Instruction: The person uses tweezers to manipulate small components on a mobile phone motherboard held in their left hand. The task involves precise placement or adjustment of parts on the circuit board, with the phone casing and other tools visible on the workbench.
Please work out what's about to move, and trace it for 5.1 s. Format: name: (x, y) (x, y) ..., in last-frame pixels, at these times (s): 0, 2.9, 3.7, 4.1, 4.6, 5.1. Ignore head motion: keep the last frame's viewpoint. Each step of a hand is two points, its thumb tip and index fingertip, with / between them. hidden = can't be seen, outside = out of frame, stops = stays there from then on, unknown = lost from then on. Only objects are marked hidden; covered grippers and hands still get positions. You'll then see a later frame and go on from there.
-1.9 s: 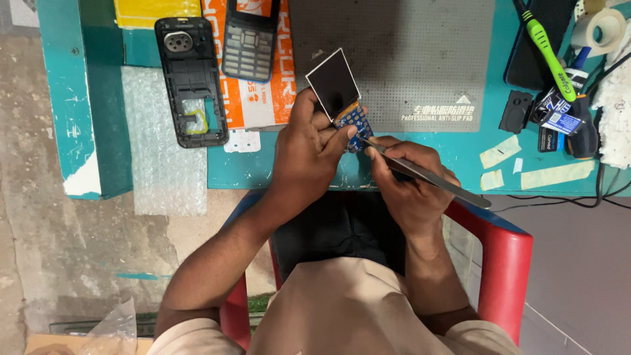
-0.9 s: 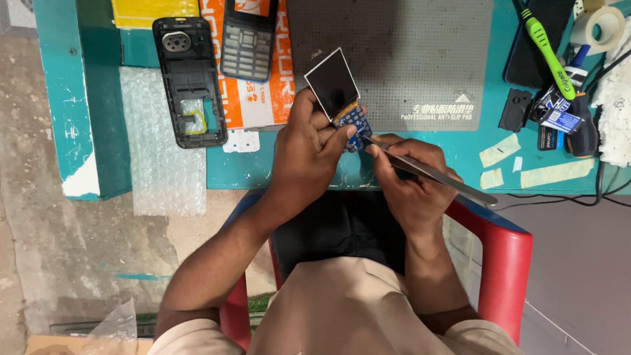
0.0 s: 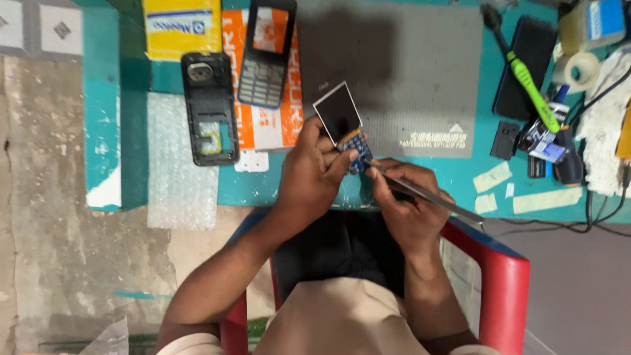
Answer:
long metal tweezers: (426, 193) hidden (490, 251) (515, 223) (542, 177) (512, 156)
left hand: (351, 151)/(340, 119) (353, 159)/(340, 124) (355, 160)/(342, 126) (354, 161)/(344, 130) stops
right hand: (374, 172)/(393, 169) outside (430, 237)/(462, 226) (457, 212)/(484, 197) (521, 198)/(512, 177) (488, 173)/(489, 153)

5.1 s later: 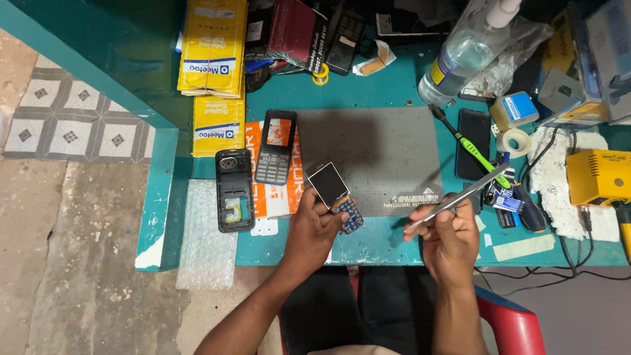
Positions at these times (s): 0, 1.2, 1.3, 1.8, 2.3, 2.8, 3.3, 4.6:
long metal tweezers: (458, 197) (434, 211) (433, 211) (429, 213) (424, 223) (420, 224) (422, 227) (415, 232)
right hand: (445, 211)/(443, 198) (406, 222)/(415, 205) (405, 223)/(414, 206) (399, 225)/(411, 208) (389, 228)/(411, 215) (381, 225)/(407, 214) (378, 225)/(408, 219) (370, 221)/(397, 221)

